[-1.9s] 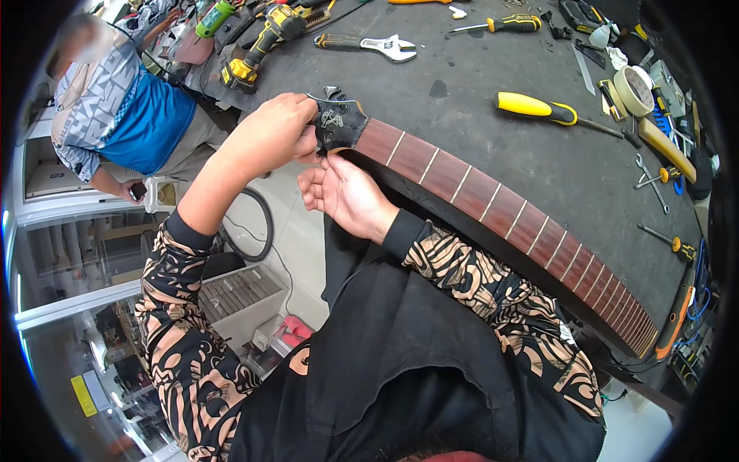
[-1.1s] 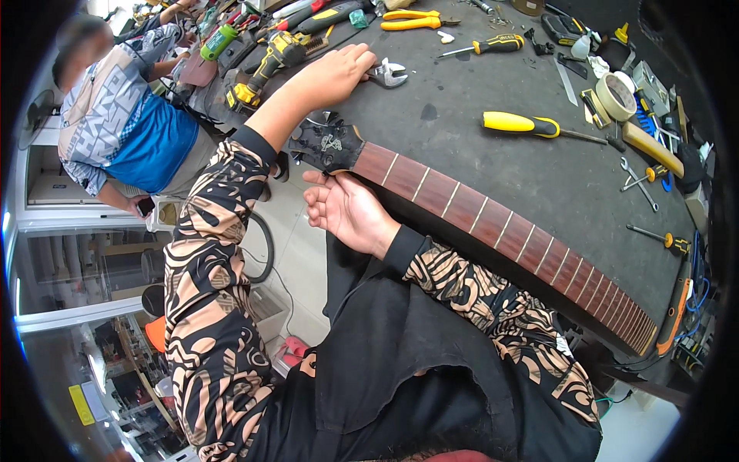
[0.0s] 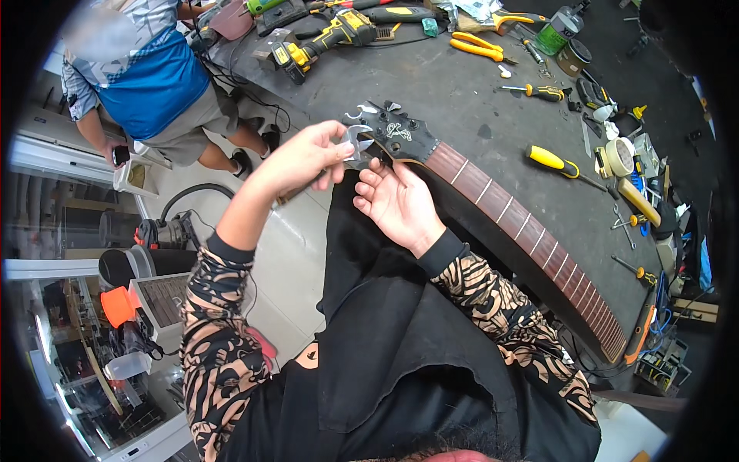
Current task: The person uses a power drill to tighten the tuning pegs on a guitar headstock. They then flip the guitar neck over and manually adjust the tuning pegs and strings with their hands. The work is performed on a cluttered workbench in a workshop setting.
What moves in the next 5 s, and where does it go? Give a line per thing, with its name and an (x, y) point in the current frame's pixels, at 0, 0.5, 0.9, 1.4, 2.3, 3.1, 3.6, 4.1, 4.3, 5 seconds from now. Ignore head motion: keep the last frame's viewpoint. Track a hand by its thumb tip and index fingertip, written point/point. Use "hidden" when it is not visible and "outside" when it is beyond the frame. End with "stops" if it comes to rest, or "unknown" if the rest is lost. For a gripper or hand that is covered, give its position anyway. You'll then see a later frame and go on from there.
adjustable wrench: (323, 165) (369, 119) (377, 122) (375, 126) (376, 122) (375, 118) (377, 125) (370, 121) (365, 121) (449, 85)
black tuning peg: (387, 163) (382, 163) (373, 163) (357, 155) (375, 161) (363, 161) (377, 162) (375, 162) (353, 158) (362, 163)
left hand: (355, 146)/(353, 148) (358, 136)/(340, 121) (347, 122)/(335, 118) (345, 123)/(332, 129) (316, 146)/(368, 111) (332, 132)/(357, 104) (328, 121)/(374, 113) (325, 129)/(361, 107) (331, 123)/(347, 105) (419, 76)/(442, 65)
right hand: (397, 155)/(376, 163) (389, 155)/(373, 166) (379, 158)/(364, 166) (351, 151)/(328, 154) (380, 158)/(374, 171) (369, 159)/(351, 164) (381, 159)/(375, 172) (380, 158)/(371, 173) (361, 159)/(342, 168) (374, 159)/(352, 163)

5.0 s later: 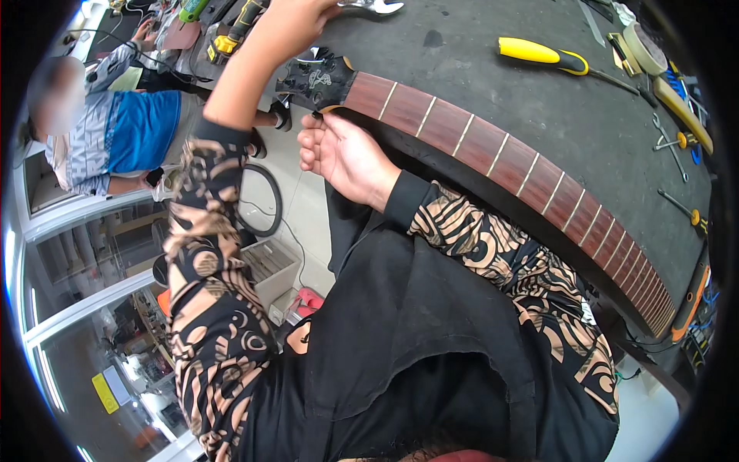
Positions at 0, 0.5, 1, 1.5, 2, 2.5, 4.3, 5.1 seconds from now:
black tuning peg: (318, 115) (324, 110) (323, 110) (321, 111) (321, 109) (320, 111) (338, 104) (323, 114)
left hand: (343, 5)/outside (300, 91)/(317, 57) (301, 88)/(302, 77) stops
right hand: (331, 107)/(306, 119) (325, 101)/(323, 118) (324, 102)/(321, 119) (324, 100)/(314, 118) (324, 102)/(316, 117) (323, 103)/(314, 121) (336, 96)/(306, 117) (330, 103)/(300, 124)

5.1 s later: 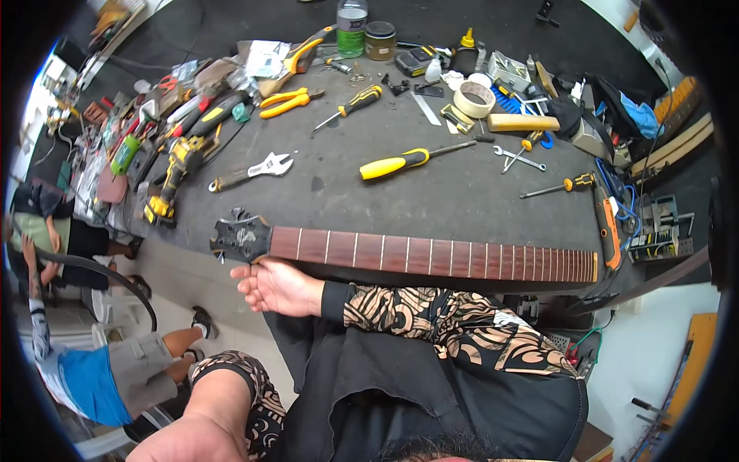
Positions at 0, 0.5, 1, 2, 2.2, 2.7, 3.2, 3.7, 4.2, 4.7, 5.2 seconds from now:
right hand: (254, 254)/(236, 275) (254, 259)/(233, 280) (256, 259)/(235, 281) (255, 258)/(235, 280) (255, 258)/(234, 279) (257, 255)/(235, 274) (258, 250)/(236, 266) (258, 252)/(244, 269) (254, 254)/(248, 272) (256, 252)/(256, 266) (255, 254)/(256, 268)

